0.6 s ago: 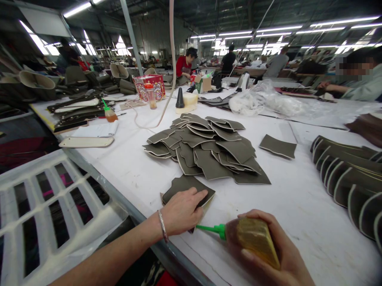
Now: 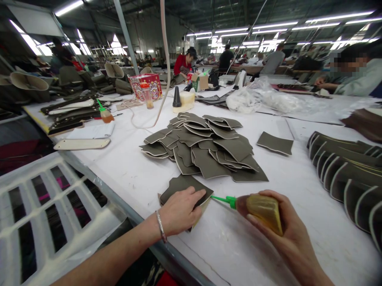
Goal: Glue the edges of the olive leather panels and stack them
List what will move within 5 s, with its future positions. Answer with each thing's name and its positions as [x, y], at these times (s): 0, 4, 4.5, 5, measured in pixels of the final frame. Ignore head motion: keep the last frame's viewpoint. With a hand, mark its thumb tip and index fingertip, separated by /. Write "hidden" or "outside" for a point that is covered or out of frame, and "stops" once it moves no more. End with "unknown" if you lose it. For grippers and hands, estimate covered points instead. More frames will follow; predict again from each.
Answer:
amber glue bottle with green nozzle: [260, 211] hidden hidden [353, 230]
olive leather panel: [186, 195] [290, 138] stops
olive leather panel: hidden [236, 122] [262, 139] [209, 220]
left hand: [199, 206]/[207, 192] [241, 126]/[236, 122] [250, 135]/[252, 135] [220, 200]/[226, 192]

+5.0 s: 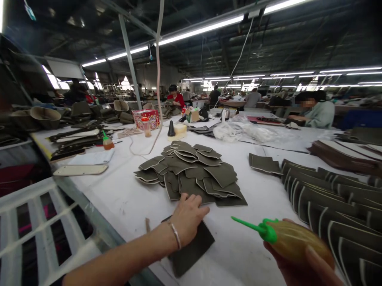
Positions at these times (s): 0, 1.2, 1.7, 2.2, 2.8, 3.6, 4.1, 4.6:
amber glue bottle with green nozzle: [295, 242] [295, 264] [276, 259] [258, 254] [232, 236] [232, 244] [230, 249] [227, 256]
olive leather panel: [190, 242] [191, 242] [176, 236] [174, 225] stops
left hand: [200, 222]/[205, 215] [199, 264]/[200, 234] [192, 251]/[190, 232] [185, 238]/[189, 230] [187, 232]/[195, 226] [187, 234]/[196, 222] stops
right hand: [306, 245]/[292, 226] [297, 266]/[293, 242] unknown

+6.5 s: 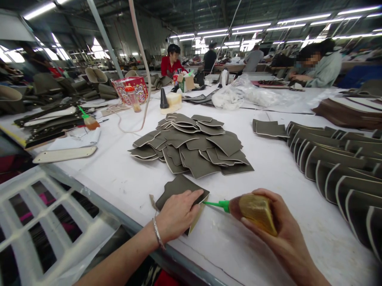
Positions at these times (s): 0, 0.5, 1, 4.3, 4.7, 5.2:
amber glue bottle with green nozzle: [252, 211] [255, 211] [260, 225] hidden hidden [315, 224]
olive leather panel: [181, 197] [182, 198] [182, 198] [268, 130] stops
olive leather panel: hidden hidden hidden [220, 135] [208, 225] [195, 213]
left hand: [197, 204]/[204, 192] [196, 204]/[204, 191] [197, 204]/[203, 192] [206, 128]/[214, 130] [228, 205]/[225, 203] [216, 227]/[208, 205]
right hand: [245, 214]/[255, 195] [246, 214]/[255, 196] [261, 218]/[255, 203] unknown

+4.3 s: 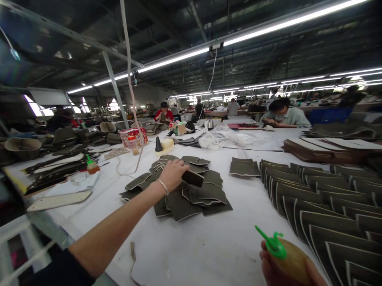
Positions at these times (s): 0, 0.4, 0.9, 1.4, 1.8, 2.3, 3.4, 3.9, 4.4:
amber glue bottle with green nozzle: hidden hidden [262, 259] [235, 254] [213, 250] [212, 249] [211, 267] [209, 275] [207, 284]
olive leather panel: [192, 178] [176, 269] [170, 259] [162, 241] [162, 241] [162, 241] [162, 243] stops
left hand: [181, 173]/[188, 174] [195, 244]/[194, 244] [189, 275]/[185, 250] [173, 251]/[177, 247] [175, 249]/[186, 239] [178, 249]/[187, 242] [174, 249]/[185, 238] [174, 247]/[184, 234] [175, 246]/[184, 234]

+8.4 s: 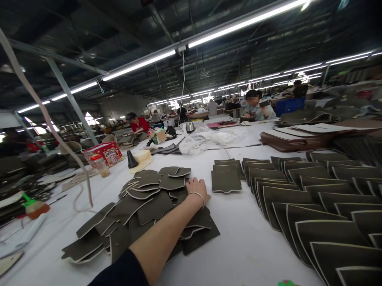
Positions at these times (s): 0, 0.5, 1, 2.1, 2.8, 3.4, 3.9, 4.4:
olive leather panel: [196, 213] [191, 215] outside outside outside outside outside outside
left hand: [212, 196]/[204, 184] [176, 191]/[179, 174] outside outside outside outside outside outside

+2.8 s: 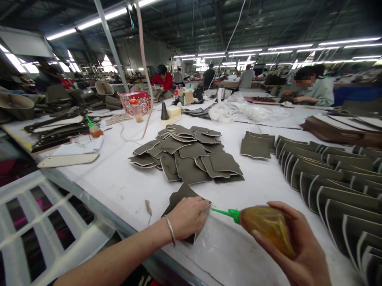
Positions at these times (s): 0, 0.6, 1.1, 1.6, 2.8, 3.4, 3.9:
amber glue bottle with green nozzle: [266, 226] [251, 218] [252, 216] [249, 231] [253, 222] [255, 225] [255, 217]
left hand: [200, 212]/[209, 213] [200, 212]/[210, 211] [200, 213]/[211, 208] [202, 214]/[211, 205] stops
right hand: [255, 226]/[269, 205] [240, 219]/[251, 202] [243, 217]/[254, 200] [241, 225]/[248, 207] [246, 226]/[254, 207] [247, 226]/[255, 207] [249, 220]/[258, 202]

